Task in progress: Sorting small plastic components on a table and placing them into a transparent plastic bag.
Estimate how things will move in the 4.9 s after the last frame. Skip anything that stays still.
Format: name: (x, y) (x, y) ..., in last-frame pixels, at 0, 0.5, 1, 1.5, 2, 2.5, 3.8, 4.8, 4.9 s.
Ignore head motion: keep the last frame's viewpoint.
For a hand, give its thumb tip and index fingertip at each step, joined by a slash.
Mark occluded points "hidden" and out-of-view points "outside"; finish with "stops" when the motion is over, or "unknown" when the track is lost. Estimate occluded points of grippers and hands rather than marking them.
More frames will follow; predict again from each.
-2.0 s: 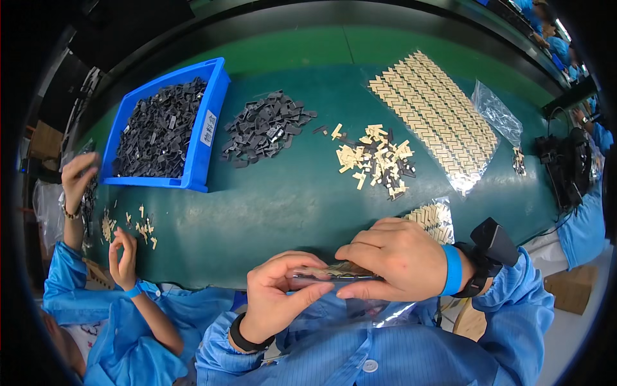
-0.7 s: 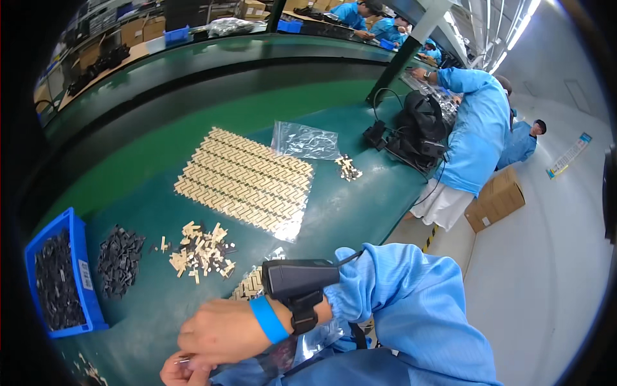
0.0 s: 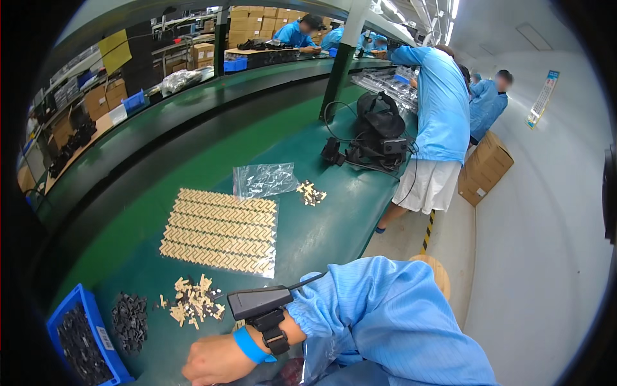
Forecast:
clear plastic sheet with rows of beige adhesive pieces: (284, 365) (292, 360) (296, 357) (265, 316) (257, 332) (253, 334) (265, 364) stops
left hand: outside outside/(206, 380) outside/(209, 379) outside/(175, 372) outside/(217, 385) outside/(234, 381) outside/(257, 369) unknown
right hand: (199, 385)/(204, 376) (198, 382)/(201, 374) (203, 382)/(204, 375) outside outside outside (171, 299)/(173, 292) (172, 297)/(174, 291) (175, 308)/(174, 301)

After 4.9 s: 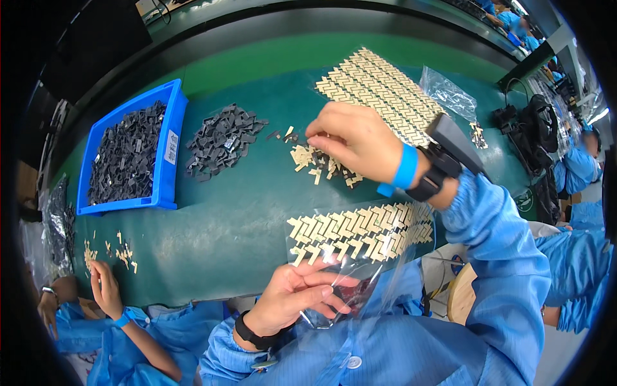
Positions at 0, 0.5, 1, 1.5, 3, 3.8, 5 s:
clear plastic sheet with rows of beige adhesive pieces: (359, 262) (356, 275) (375, 270) (391, 273) (358, 248) (353, 250) (365, 245)
left hand: (328, 289)/(340, 261) (340, 291)/(356, 268) (325, 273)/(335, 272) (330, 272)/(333, 258) (322, 279)/(326, 255) (316, 287)/(329, 260) (334, 310)/(350, 253)
right hand: (315, 146)/(316, 139) (332, 295)/(336, 254) (302, 273)/(318, 250) (306, 269)/(317, 252) (308, 148)/(314, 138) (313, 151)/(328, 142) (355, 276)/(352, 241)

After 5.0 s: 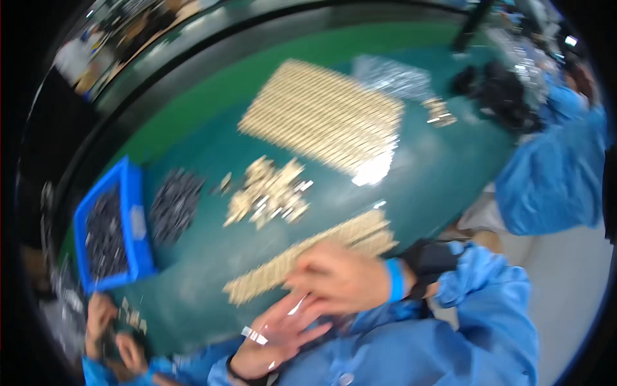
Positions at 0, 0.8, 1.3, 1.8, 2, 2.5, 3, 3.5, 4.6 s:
clear plastic sheet with rows of beige adhesive pieces: (313, 280) (368, 240) hidden hidden hidden (343, 301) (325, 305) (295, 291) (291, 298)
left hand: (293, 348)/(304, 288) (282, 346)/(293, 283) (285, 343)/(292, 285) (282, 341)/(286, 279) (286, 340)/(286, 279) (291, 353)/(286, 286) (290, 363)/(288, 291) (284, 355)/(296, 288) (274, 362)/(276, 295)
right hand: (312, 311)/(296, 281) (296, 320)/(303, 285) (290, 310)/(301, 290) (285, 304)/(296, 287) (285, 305)/(299, 285) (287, 303)/(295, 292) (283, 298)/(284, 289) (283, 275)/(280, 267) (245, 195)/(257, 186)

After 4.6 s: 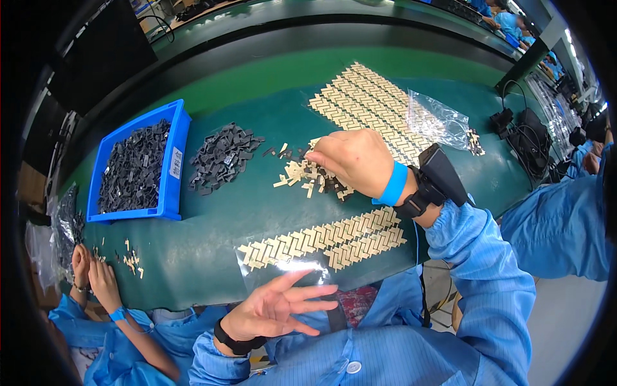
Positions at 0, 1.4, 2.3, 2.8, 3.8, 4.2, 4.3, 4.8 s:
clear plastic sheet with rows of beige adhesive pieces: (328, 268) (311, 271) (311, 273) (314, 272) (329, 270) (327, 267) (323, 267) (322, 266)
left hand: (291, 330)/(311, 264) (292, 287)/(307, 271) (293, 276)/(308, 260) (293, 275)/(307, 257) (281, 284)/(291, 255) (262, 287)/(276, 264) (262, 286)/(277, 264) (269, 267)/(276, 260)
right hand: (314, 160)/(325, 155) (277, 283)/(273, 252) (277, 256)/(276, 243) (275, 242)/(276, 241) (286, 176)/(288, 171) (302, 161)/(310, 156) stops

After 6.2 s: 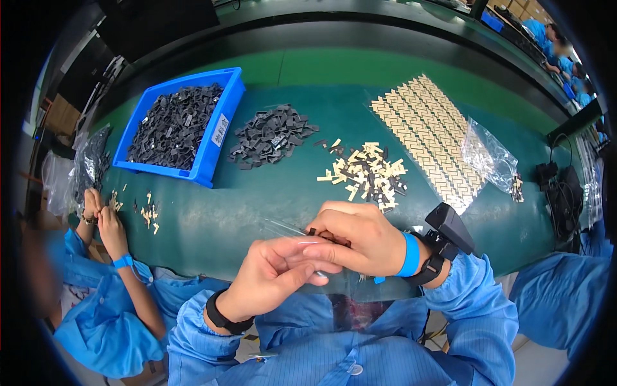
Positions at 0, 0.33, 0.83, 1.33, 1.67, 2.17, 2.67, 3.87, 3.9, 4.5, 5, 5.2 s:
clear plastic sheet with rows of beige adhesive pieces: (337, 265) (337, 264) (347, 272) (339, 274) (339, 275) (330, 261) (334, 261) (319, 275) (319, 275) (299, 229) (289, 247) (291, 246)
left hand: (313, 268)/(330, 242) (310, 279)/(326, 234) (306, 278)/(320, 233) (287, 279)/(301, 241) (287, 281)/(302, 242) (286, 284)/(308, 238) (288, 287)/(307, 232) (253, 288)/(282, 236) (252, 288)/(281, 236) (170, 307)/(238, 234) (298, 302)/(288, 225) (306, 316)/(290, 233)
right hand: (313, 255)/(315, 234) (316, 240)/(316, 229) (333, 194)/(335, 187) (364, 163)/(371, 159) (359, 160)/(372, 157) (318, 264)/(318, 234) (325, 232)/(322, 224) (329, 297)/(325, 220) (325, 311)/(320, 228) (323, 260)/(333, 197) (307, 283)/(303, 230) (305, 267)/(307, 219)

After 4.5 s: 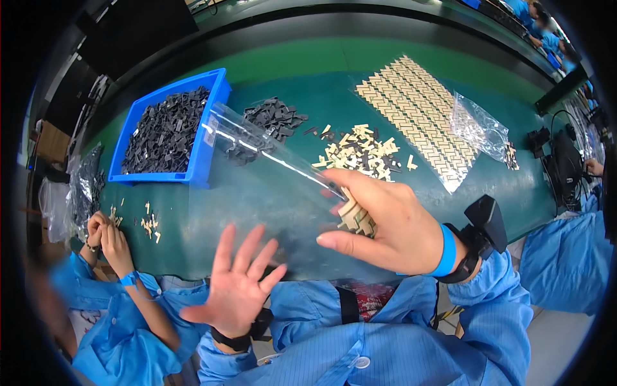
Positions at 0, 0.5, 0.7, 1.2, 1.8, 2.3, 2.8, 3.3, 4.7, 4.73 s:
clear plastic sheet with rows of beige adhesive pieces: (299, 212) (291, 235) (294, 233) (295, 230) (288, 235) (291, 233) (291, 232) (280, 223) (293, 227) (297, 224)
left hand: (178, 309)/(240, 228) (307, 289)/(289, 214) (317, 302)/(291, 221) (312, 269)/(299, 244) (310, 263)/(290, 247) (304, 265)/(290, 251) (305, 264)/(287, 248) (287, 254)/(273, 239) (303, 256)/(295, 238) (303, 255)/(297, 235)
right hand: (327, 241)/(330, 177) (314, 267)/(304, 215) (310, 252)/(307, 204) (315, 261)/(326, 222) (319, 238)/(321, 229) (327, 213)/(321, 216) (315, 231)/(320, 211) (328, 225)/(325, 212) (316, 205)/(316, 209) (317, 204)/(317, 207)

